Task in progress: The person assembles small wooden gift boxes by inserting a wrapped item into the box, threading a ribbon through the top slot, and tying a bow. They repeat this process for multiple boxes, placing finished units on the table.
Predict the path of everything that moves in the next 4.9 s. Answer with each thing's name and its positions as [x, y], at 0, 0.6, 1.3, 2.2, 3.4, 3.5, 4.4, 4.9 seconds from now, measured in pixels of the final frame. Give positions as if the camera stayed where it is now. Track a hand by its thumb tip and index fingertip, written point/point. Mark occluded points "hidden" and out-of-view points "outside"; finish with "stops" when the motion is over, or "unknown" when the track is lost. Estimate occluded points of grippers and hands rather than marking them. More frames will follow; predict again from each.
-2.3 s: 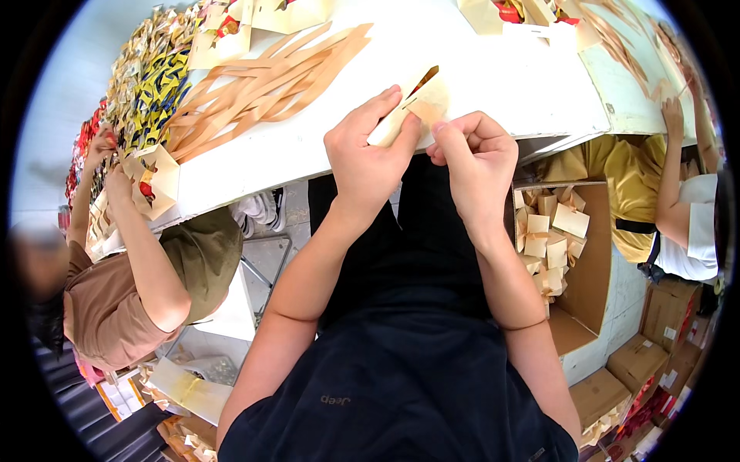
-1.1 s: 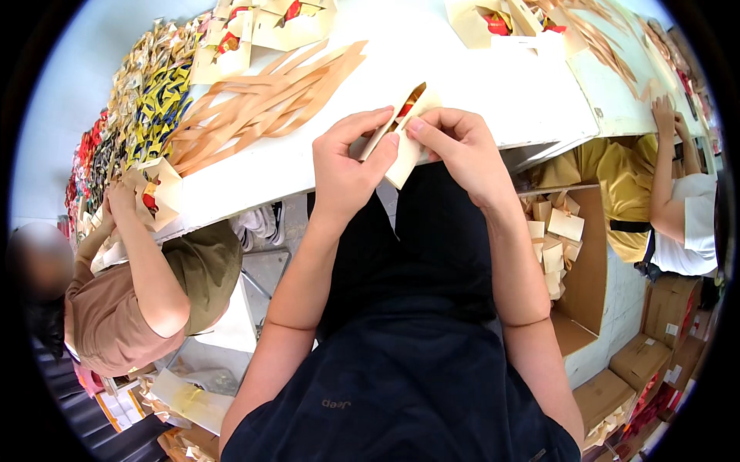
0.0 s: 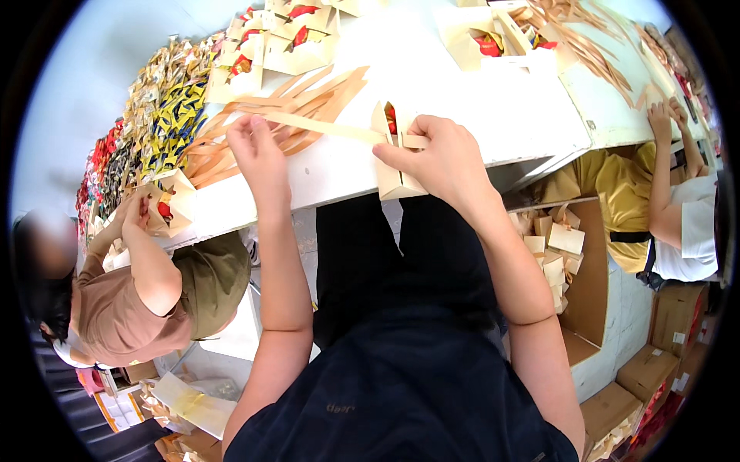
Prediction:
cream gift box: [398, 150] [404, 163] [406, 156] [408, 159] [414, 158] [414, 158] [421, 143] [418, 149]
peach satin ribbon: [341, 131] [342, 78] [377, 102] [406, 124] [400, 138] [405, 135] [421, 130] [420, 136]
left hand: [253, 116]/[264, 118] [383, 84]/[402, 101] [402, 98]/[423, 116] [400, 100]/[421, 122] [401, 124]/[419, 101] [399, 127]/[408, 99] [364, 122]/[388, 125] [394, 151]/[387, 136]
right hand: [384, 152]/[418, 154] [388, 150]/[424, 148] [408, 91]/[430, 105] [433, 232]/[444, 220] [417, 114]/[423, 123] [416, 115]/[415, 123] [489, 100]/[478, 117] [445, 144]/[445, 120]

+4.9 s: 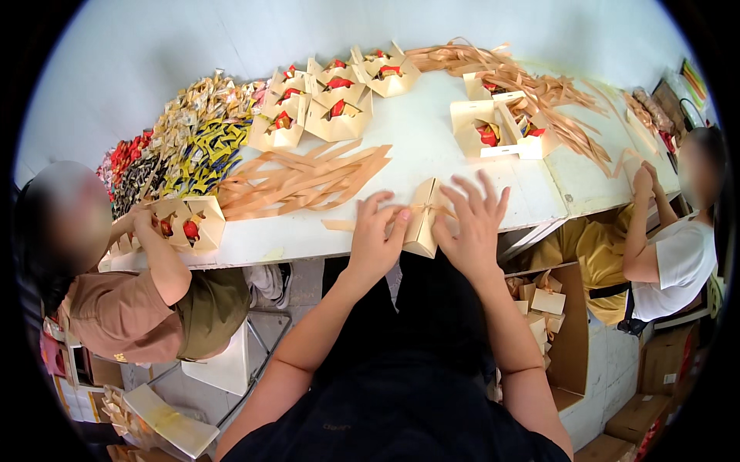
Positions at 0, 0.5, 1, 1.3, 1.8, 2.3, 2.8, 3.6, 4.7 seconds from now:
cream gift box: [338, 114] [338, 114] [338, 114] [338, 114] [338, 114] [338, 114] [338, 114] [340, 114] [409, 185]
left hand: [404, 219]/[399, 206] [412, 224]/[415, 220] [416, 208]/[418, 200] [412, 205]/[395, 198] [412, 204]/[408, 196] [414, 209]/[418, 202] [407, 202]/[415, 205] [325, 139]/[326, 144] [405, 166]/[413, 153]
right hand: [445, 215]/[447, 196] [441, 208]/[439, 207] [442, 197]/[454, 206] [421, 215]/[429, 218] [414, 212]/[415, 201] [417, 211]/[422, 208] [419, 212]/[422, 206] [533, 243]/[540, 237] [422, 201]/[422, 188]

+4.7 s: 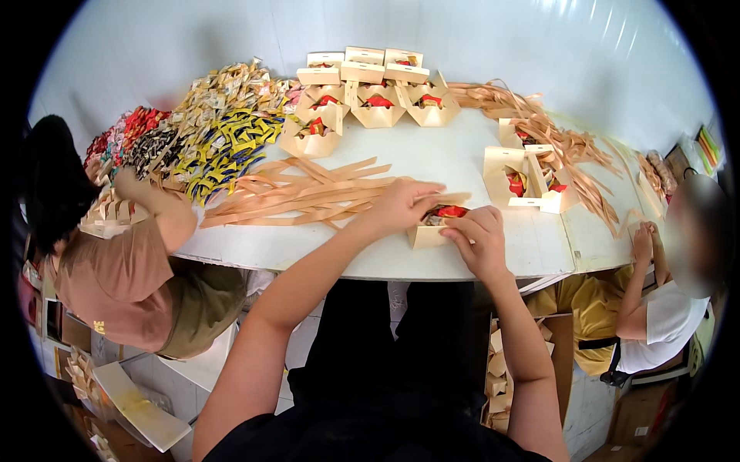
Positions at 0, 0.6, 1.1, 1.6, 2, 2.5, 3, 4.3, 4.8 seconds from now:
cream gift box: [439, 221] [405, 260] [406, 269] [361, 257] [366, 255] [372, 254] [378, 249] [387, 246] [392, 249]
peach satin ribbon: hidden [363, 230] [363, 230] [377, 218] [418, 189] [425, 148] hidden [465, 244] [464, 258]
left hand: [436, 201]/[445, 188] [400, 244]/[411, 236] [409, 271]/[416, 253] [369, 259]/[369, 237] [375, 257]/[376, 236] [375, 258]/[375, 236] [380, 262]/[373, 233] stops
right hand: [446, 238]/[449, 225] [414, 278]/[425, 259] [427, 256]/[433, 245] [423, 213]/[435, 219] [464, 157]/[458, 170] [466, 108]/[468, 124] unknown

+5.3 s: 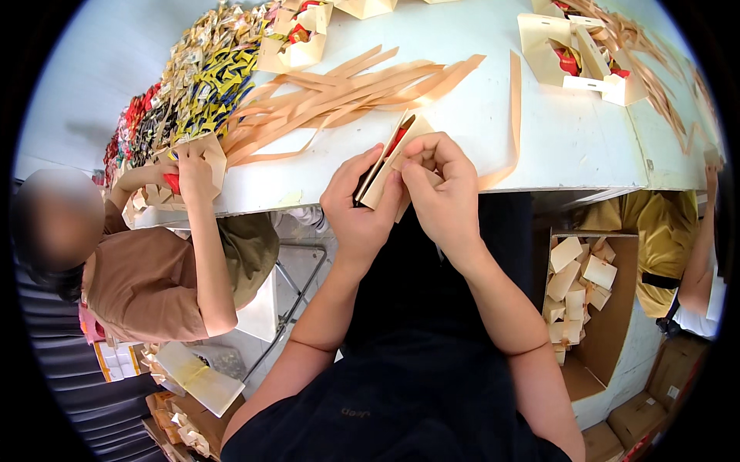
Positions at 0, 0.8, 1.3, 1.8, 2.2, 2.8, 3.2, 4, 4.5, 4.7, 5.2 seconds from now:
cream gift box: [393, 164] [398, 161] [398, 163] [401, 169] [399, 167] [394, 163] [391, 165] [412, 168] [411, 169] [409, 168] [417, 160]
peach satin ribbon: [509, 167] [501, 154] [503, 149] [502, 149] [500, 144] [501, 148] [489, 157] [503, 135] [501, 132] [501, 132] [403, 149]
left hand: [394, 173]/[380, 149] [398, 173]/[380, 149] [397, 178]/[382, 149] [382, 170]/[382, 151] [380, 158]/[386, 150] [370, 152]/[383, 145] [367, 159]/[384, 146] [385, 155]/[391, 139] [389, 159]/[396, 139] [387, 152]/[395, 143] [318, 138]/[326, 136]
right hand: [407, 162]/[408, 156] [402, 161]/[403, 171] [406, 160]/[404, 172] [399, 162]/[401, 171] [400, 160]/[404, 170] [404, 161]/[406, 169] [393, 162]/[401, 166] [408, 152]/[414, 156] [406, 152]/[411, 157] [402, 150]/[411, 158] [406, 166]/[438, 133]

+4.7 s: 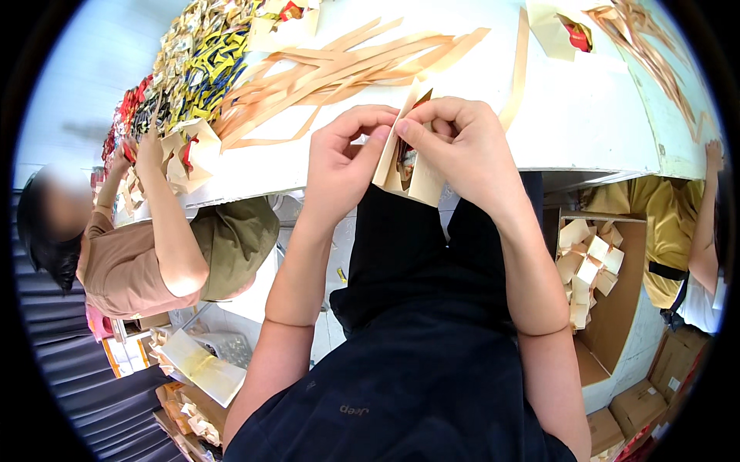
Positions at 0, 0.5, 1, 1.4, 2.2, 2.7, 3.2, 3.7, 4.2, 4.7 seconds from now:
cream gift box: [412, 144] [421, 136] [423, 137] [426, 140] [427, 145] [431, 159] [436, 160] [436, 153] [440, 129] [438, 128]
peach satin ribbon: [511, 106] [405, 125] [399, 111] [412, 59] [454, 86] [430, 134] [425, 118] [432, 108] [440, 111] [439, 111]
left hand: [387, 128]/[396, 118] [314, 116]/[322, 113] [384, 107]/[402, 119] [419, 77]/[434, 81] [419, 77]/[447, 98] [429, 102]/[437, 106] [424, 113]/[440, 109] [390, 102]/[431, 101] [351, 108]/[379, 126] [413, 134]/[408, 130]
right hand: [404, 126]/[413, 134] [408, 143]/[442, 107] [410, 142]/[442, 113] [437, 133]/[455, 93] [443, 116]/[446, 111] [432, 128]/[432, 106] [436, 112]/[453, 120] [451, 80]/[430, 87] [516, 83]/[503, 82] [465, 112]/[460, 102]

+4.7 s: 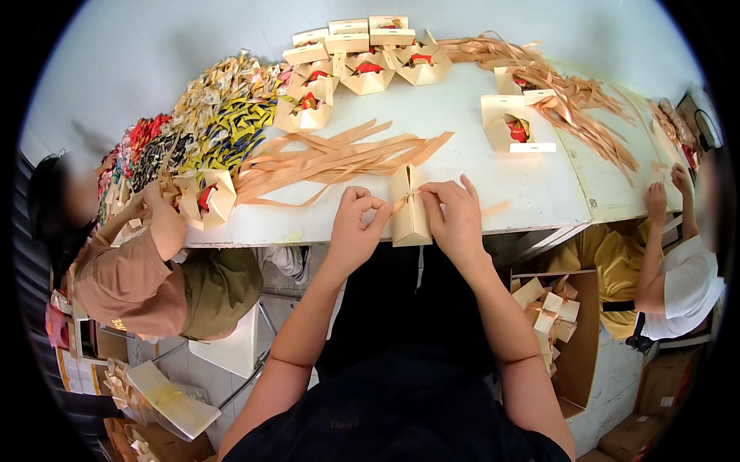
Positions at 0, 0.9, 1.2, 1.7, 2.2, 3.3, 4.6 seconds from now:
cream gift box: [409, 207] [407, 223] [406, 223] [400, 218] [405, 222] hidden hidden
peach satin ribbon: [410, 195] [400, 191] [400, 207] [407, 193] [409, 201] hidden hidden
cream gift box: [304, 109] [304, 109] [304, 109] [304, 109] [304, 109] [304, 109] [326, 118]
peach satin ribbon: hidden hidden hidden hidden hidden [468, 216] [513, 210]
left hand: [392, 211]/[388, 208] [402, 204]/[396, 192] [394, 197]/[384, 184] [396, 196]/[397, 187] [393, 198]/[400, 201] [461, 226]/[463, 218] [291, 109]/[295, 120]
right hand: [429, 196]/[426, 189] [402, 184]/[417, 197] [413, 211]/[417, 209] [403, 203]/[408, 204] [411, 203]/[411, 200] [489, 173]/[475, 182] [554, 201]/[557, 197]

